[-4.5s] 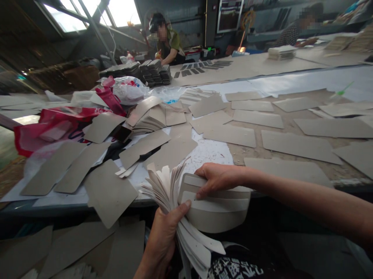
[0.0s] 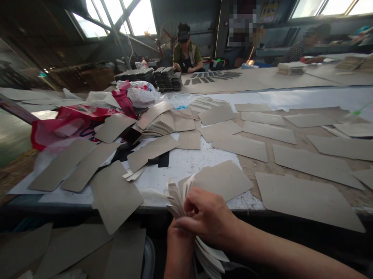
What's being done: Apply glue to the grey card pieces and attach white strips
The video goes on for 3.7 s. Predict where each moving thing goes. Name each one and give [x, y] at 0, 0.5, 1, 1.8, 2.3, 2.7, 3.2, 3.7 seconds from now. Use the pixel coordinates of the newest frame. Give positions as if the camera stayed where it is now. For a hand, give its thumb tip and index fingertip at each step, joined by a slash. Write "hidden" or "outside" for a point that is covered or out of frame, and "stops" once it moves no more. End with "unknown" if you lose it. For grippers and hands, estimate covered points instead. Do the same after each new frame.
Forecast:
bundle of white strips: [185, 217] [190, 226] [203, 231] [190, 222] [188, 222] [189, 215] stops
white strip: hidden [194, 210] [217, 205] [213, 179] [211, 173] [213, 171] [215, 172] [216, 174]
right hand: [179, 220]/[189, 215] [197, 201]/[191, 208] [223, 211]/[206, 206] [188, 179]/[185, 178] [189, 181]/[188, 179] stops

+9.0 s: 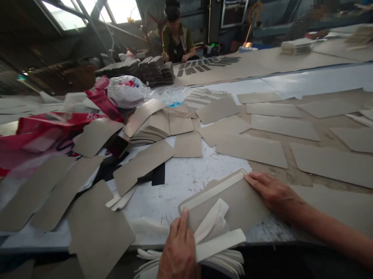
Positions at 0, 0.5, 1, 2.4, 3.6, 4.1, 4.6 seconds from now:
bundle of white strips: [198, 254] [197, 248] [197, 242] [202, 236] outside outside outside
white strip: hidden hidden hidden hidden hidden outside [211, 230]
right hand: [262, 185]/[245, 177] [259, 186]/[245, 179] [258, 185]/[245, 179] [260, 185]/[248, 179] outside outside [209, 226]/[214, 230]

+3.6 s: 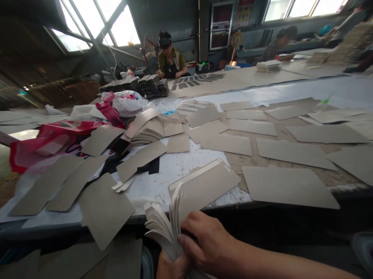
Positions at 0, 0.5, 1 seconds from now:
bundle of white strips: [169, 236] [182, 240] [194, 243]
white strip: hidden [176, 229] [189, 195]
right hand: [182, 240]/[183, 242] [182, 232]/[191, 240] [188, 192]/[192, 195]

